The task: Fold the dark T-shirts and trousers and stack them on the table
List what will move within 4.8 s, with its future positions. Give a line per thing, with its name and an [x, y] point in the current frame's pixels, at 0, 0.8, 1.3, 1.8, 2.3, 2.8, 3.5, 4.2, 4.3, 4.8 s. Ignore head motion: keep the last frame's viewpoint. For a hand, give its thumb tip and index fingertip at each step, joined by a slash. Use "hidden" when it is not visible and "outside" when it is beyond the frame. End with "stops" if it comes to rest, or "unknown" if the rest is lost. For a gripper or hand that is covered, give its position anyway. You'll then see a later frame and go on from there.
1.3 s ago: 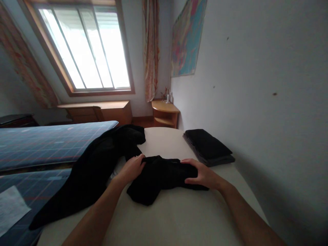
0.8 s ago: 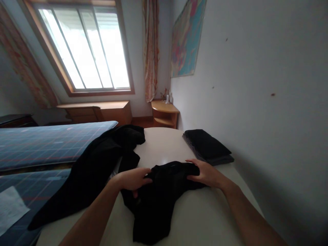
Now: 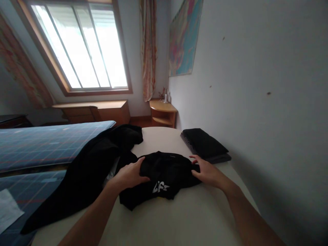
black T-shirt with white LIFE print: [160, 176] [154, 168] [153, 166] [158, 159] [155, 157] [155, 162] [161, 167] [160, 166] [159, 166] [160, 163]
left hand: [147, 179]/[145, 159] [140, 166]/[134, 149] [136, 180]/[136, 177] [135, 158]/[131, 154] [130, 148]/[130, 144] [133, 155]/[128, 156] [126, 149]/[128, 146] [135, 156]/[135, 149] [138, 162]/[137, 152] [145, 190]/[147, 185]
right hand: [193, 170]/[189, 157] [178, 173]/[174, 163] [185, 157]/[184, 156] [192, 154]/[192, 150] [180, 162]/[177, 162] [187, 161]/[179, 156] [199, 155]/[192, 152] [175, 201]/[169, 184] [176, 191]/[172, 186] [193, 159]/[191, 156]

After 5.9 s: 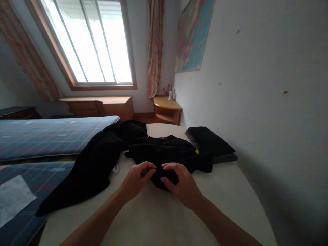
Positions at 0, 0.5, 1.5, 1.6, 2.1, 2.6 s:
left hand: [155, 170]/[155, 171] [157, 171]/[160, 165] [159, 174]/[161, 175] [159, 175]/[162, 176] [142, 157]/[142, 157] [119, 146]/[118, 146]
right hand: [162, 178]/[164, 171] [170, 165]/[171, 169] [162, 179]/[163, 172] [163, 178]/[165, 175] [194, 157]/[191, 154] [197, 169]/[196, 163]

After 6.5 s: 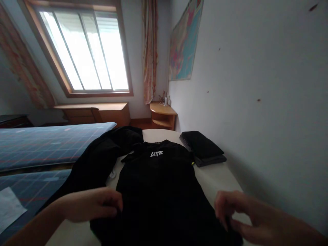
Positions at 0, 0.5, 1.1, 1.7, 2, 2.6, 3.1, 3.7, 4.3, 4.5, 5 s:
black T-shirt with white LIFE print: [159, 195] [158, 196] [158, 195] [159, 194] [154, 191] [151, 193] [158, 192] [155, 184] stops
left hand: [116, 212]/[120, 212] [127, 184]/[128, 184] [122, 179]/[130, 171] [130, 162]/[131, 150] [121, 146]/[127, 142] [146, 160]/[145, 151] [157, 172]/[158, 161] [150, 163]/[147, 156] stops
right hand: [231, 227]/[221, 222] [215, 226]/[209, 224] [205, 200]/[204, 202] [191, 164]/[192, 159] [187, 158]/[185, 160] [181, 155]/[178, 153] [178, 149]/[175, 150] [165, 140]/[166, 141] [161, 137]/[162, 137] [159, 138]/[160, 138] [159, 139]/[159, 136]

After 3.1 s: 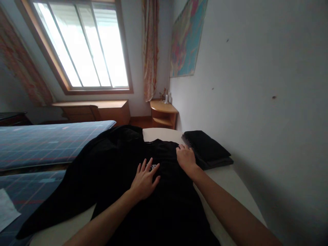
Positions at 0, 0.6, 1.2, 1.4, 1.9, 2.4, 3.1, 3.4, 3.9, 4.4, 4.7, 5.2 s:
black T-shirt with white LIFE print: [159, 198] [155, 188] [155, 186] [155, 186] [154, 187] [150, 189] [149, 187] [149, 186] [152, 187] [153, 193] [152, 195] [152, 197]
left hand: [158, 176]/[159, 164] [150, 166]/[147, 158] [150, 167]/[148, 158] [150, 167]/[148, 158] [150, 167]/[148, 158] [133, 144]/[132, 141] [131, 136]/[130, 135] [136, 136]/[136, 135] [141, 142]/[142, 137] [123, 168]/[123, 168] [111, 182]/[103, 185] [104, 178]/[103, 177]
right hand: [180, 151]/[178, 152] [166, 141]/[167, 142] [162, 137]/[163, 138] [159, 138]/[161, 138] [160, 140]/[160, 136] [157, 161]/[159, 154] [158, 160]/[160, 153] [159, 159]/[162, 151] [164, 155]/[165, 150] [175, 166]/[173, 158] [194, 171]/[197, 175] [196, 172]/[197, 175]

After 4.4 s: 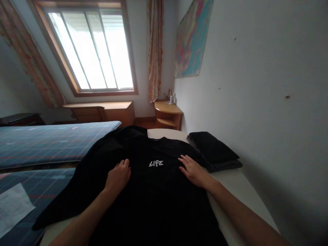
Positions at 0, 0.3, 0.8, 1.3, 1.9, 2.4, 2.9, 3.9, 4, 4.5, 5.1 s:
black T-shirt with white LIFE print: [158, 194] [157, 196] [157, 198] [160, 201] [160, 202] [160, 209] [159, 212] [159, 214] [159, 214] [159, 213] [157, 217]
left hand: [129, 168]/[129, 168] [118, 181]/[110, 184] [111, 177]/[110, 176] [118, 175]/[121, 169] [112, 194]/[112, 180] [107, 205]/[105, 188] [95, 221]/[96, 203] unknown
right hand: [180, 168]/[178, 160] [200, 174]/[204, 178] [202, 175]/[204, 178] [202, 169]/[200, 169] [207, 195]/[212, 202] [213, 208]/[219, 209] [228, 220]/[228, 220] outside outside outside outside

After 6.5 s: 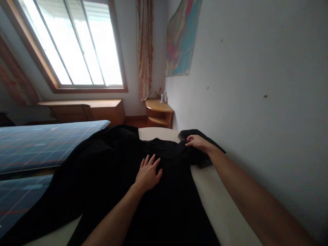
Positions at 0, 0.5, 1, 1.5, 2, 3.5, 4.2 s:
left hand: [161, 170]/[160, 159] [161, 170]/[162, 159] [162, 170]/[160, 158] [165, 175]/[166, 162] [164, 174]/[166, 162] [165, 155]/[167, 153] [164, 157]/[166, 154]
right hand: [187, 144]/[187, 143] [168, 154]/[167, 148] [176, 151]/[176, 147] [192, 147]/[192, 146] [184, 144]/[185, 143] [192, 167]/[185, 164] [186, 164]/[185, 163]

